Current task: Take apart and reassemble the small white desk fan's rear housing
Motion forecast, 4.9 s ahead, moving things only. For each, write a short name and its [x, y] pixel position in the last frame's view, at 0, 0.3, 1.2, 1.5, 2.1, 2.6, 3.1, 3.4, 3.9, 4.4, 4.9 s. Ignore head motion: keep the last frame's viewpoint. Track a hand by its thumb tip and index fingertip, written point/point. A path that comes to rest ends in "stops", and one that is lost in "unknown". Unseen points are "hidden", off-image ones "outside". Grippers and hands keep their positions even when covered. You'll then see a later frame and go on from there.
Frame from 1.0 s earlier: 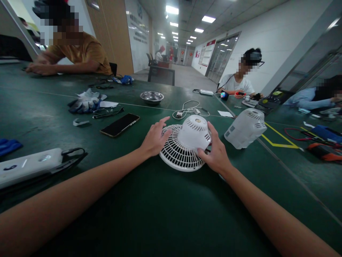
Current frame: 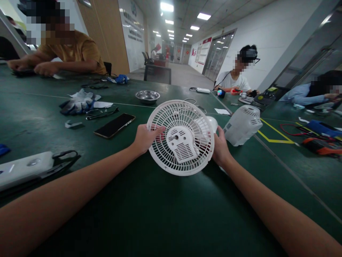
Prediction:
white vented motor cover: [206, 128] [217, 132] [217, 136] [217, 136] hidden hidden hidden hidden hidden hidden hidden
stack of white vented motor covers: [243, 125] [243, 125] [258, 111] [228, 118] [244, 120] [245, 120] [244, 120] [244, 121] [238, 124] stops
white vented motor cover: hidden hidden hidden hidden hidden hidden hidden [254, 110] [229, 113] [204, 133] [200, 127]
left hand: [165, 128]/[163, 130] [162, 128]/[160, 129] [163, 128]/[160, 129] [163, 127]/[160, 129] [162, 128]/[160, 129] [162, 128]/[160, 129] [162, 128]/[160, 129] [162, 128]/[160, 129] [162, 127]/[160, 128] [162, 127]/[160, 128] [160, 123]/[157, 127]
right hand: [208, 132]/[211, 123] [214, 137]/[221, 124] [236, 123]/[259, 121] [218, 128]/[235, 123] [235, 129]/[253, 122] [245, 123]/[265, 115] [246, 125]/[270, 112] [244, 126]/[266, 114] [220, 130]/[240, 118] [201, 139]/[210, 130] [193, 141]/[180, 141]

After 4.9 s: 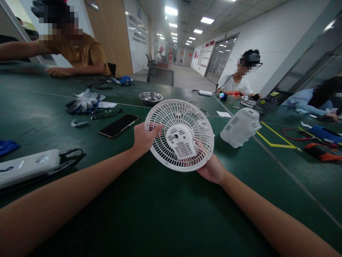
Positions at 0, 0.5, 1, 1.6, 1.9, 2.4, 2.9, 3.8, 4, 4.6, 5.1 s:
round white fan grille with motor: [180, 136] [180, 144] [172, 152] [173, 152] [172, 154] [172, 154] [170, 162] [177, 159] [180, 162] stops
white vented motor cover: [202, 131] [202, 131] [202, 131] [206, 125] [189, 132] [187, 139] [184, 140] [188, 143] [187, 141] [186, 143] [187, 145]
left hand: [163, 125]/[160, 128] [150, 114]/[160, 132] [165, 130]/[167, 134] [166, 128]/[166, 129] [167, 121]/[175, 124] [179, 150]/[180, 133] [175, 154]/[180, 138] [177, 151]/[185, 124] [178, 164]/[186, 118] [180, 161]/[186, 126] [180, 165]/[186, 126]
right hand: [195, 143]/[182, 143] [199, 145]/[208, 129] [198, 146]/[204, 130] [215, 131]/[212, 130] [193, 148]/[205, 128] [192, 153]/[198, 130] [191, 154]/[193, 129] [187, 161]/[196, 128] [190, 162]/[195, 131] [192, 163]/[193, 130] [189, 165]/[191, 132]

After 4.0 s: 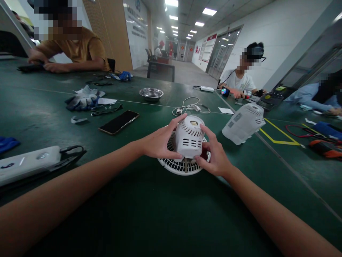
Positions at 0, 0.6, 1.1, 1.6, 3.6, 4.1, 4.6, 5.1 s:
round white fan grille with motor: [182, 158] [182, 160] [182, 160] [181, 150] [180, 132] stops
stack of white vented motor covers: [244, 124] [244, 124] [244, 124] [244, 124] [244, 124] [248, 123] [263, 110] [233, 116]
white vented motor cover: [189, 137] [188, 140] [189, 141] [193, 135] [221, 127] [220, 133] stops
left hand: [180, 160]/[188, 114] [182, 158]/[188, 121] [182, 162]/[188, 122] [178, 142]/[180, 119] [168, 127]/[165, 128] stops
right hand: [193, 158]/[197, 127] [194, 160]/[195, 126] [191, 162]/[194, 128] [200, 152]/[205, 123] [214, 138]/[224, 122] [241, 131]/[266, 118] [240, 124]/[258, 121] [220, 128]/[236, 123]

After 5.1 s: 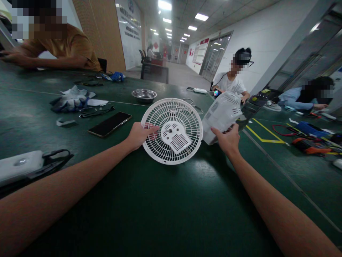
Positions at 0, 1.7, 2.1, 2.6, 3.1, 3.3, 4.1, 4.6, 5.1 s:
round white fan grille with motor: [172, 131] [172, 131] [173, 132] [173, 131] [176, 132] [180, 130] [167, 150] stops
stack of white vented motor covers: [223, 116] hidden [234, 123] stops
white vented motor cover with gray label: hidden hidden [204, 128] [200, 127] [200, 127] [200, 127] [200, 127] [202, 125] [179, 129]
left hand: [159, 128]/[157, 128] [159, 128]/[156, 127] [159, 127]/[158, 127] [159, 127]/[157, 127] [156, 121]/[156, 127] [141, 110]/[148, 129] [157, 128]/[160, 131] stops

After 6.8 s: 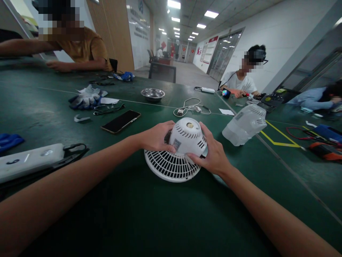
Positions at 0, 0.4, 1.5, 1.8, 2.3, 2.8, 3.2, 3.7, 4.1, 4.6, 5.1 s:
round white fan grille with motor: [173, 156] [181, 158] [183, 149] [183, 147] [189, 133] [187, 135] [181, 132] stops
stack of white vented motor covers: [245, 125] [245, 125] [245, 125] [245, 125] [245, 125] [245, 125] [245, 125] [248, 122] [263, 111] [235, 116] [243, 118]
white vented motor cover with gray label: [188, 138] [189, 137] [196, 133] [197, 131] [200, 131] [216, 126] [222, 133] [222, 133] [222, 133] [222, 133] hidden
left hand: [178, 151]/[184, 132] [179, 161]/[189, 116] [176, 132]/[177, 118] [166, 122]/[170, 126] [171, 125]/[172, 127] [172, 128]/[169, 128] [168, 126]/[165, 126] stops
right hand: [188, 156]/[197, 123] [193, 160]/[197, 128] [199, 148]/[208, 120] [195, 150]/[207, 122] [207, 135]/[195, 139] [212, 135]/[223, 120] [226, 131]/[234, 120] [231, 133]/[247, 129] [241, 124]/[260, 123] [220, 129]/[235, 126] unknown

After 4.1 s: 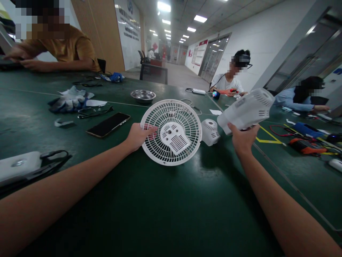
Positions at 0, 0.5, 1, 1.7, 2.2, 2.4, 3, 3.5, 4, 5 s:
round white fan grille with motor: [171, 133] [172, 132] [171, 133] [171, 133] [172, 132] [172, 133] [172, 133] [172, 132] [172, 133] [173, 140]
stack of white vented motor covers: [246, 111] [221, 117] [229, 118] [238, 120] [241, 120] [239, 119] [241, 119] [235, 124] stops
white vented motor cover: hidden hidden hidden hidden hidden hidden [254, 109] [210, 121] [202, 130] [200, 126]
right hand: [229, 124]/[246, 122] [209, 129]/[223, 125] unknown

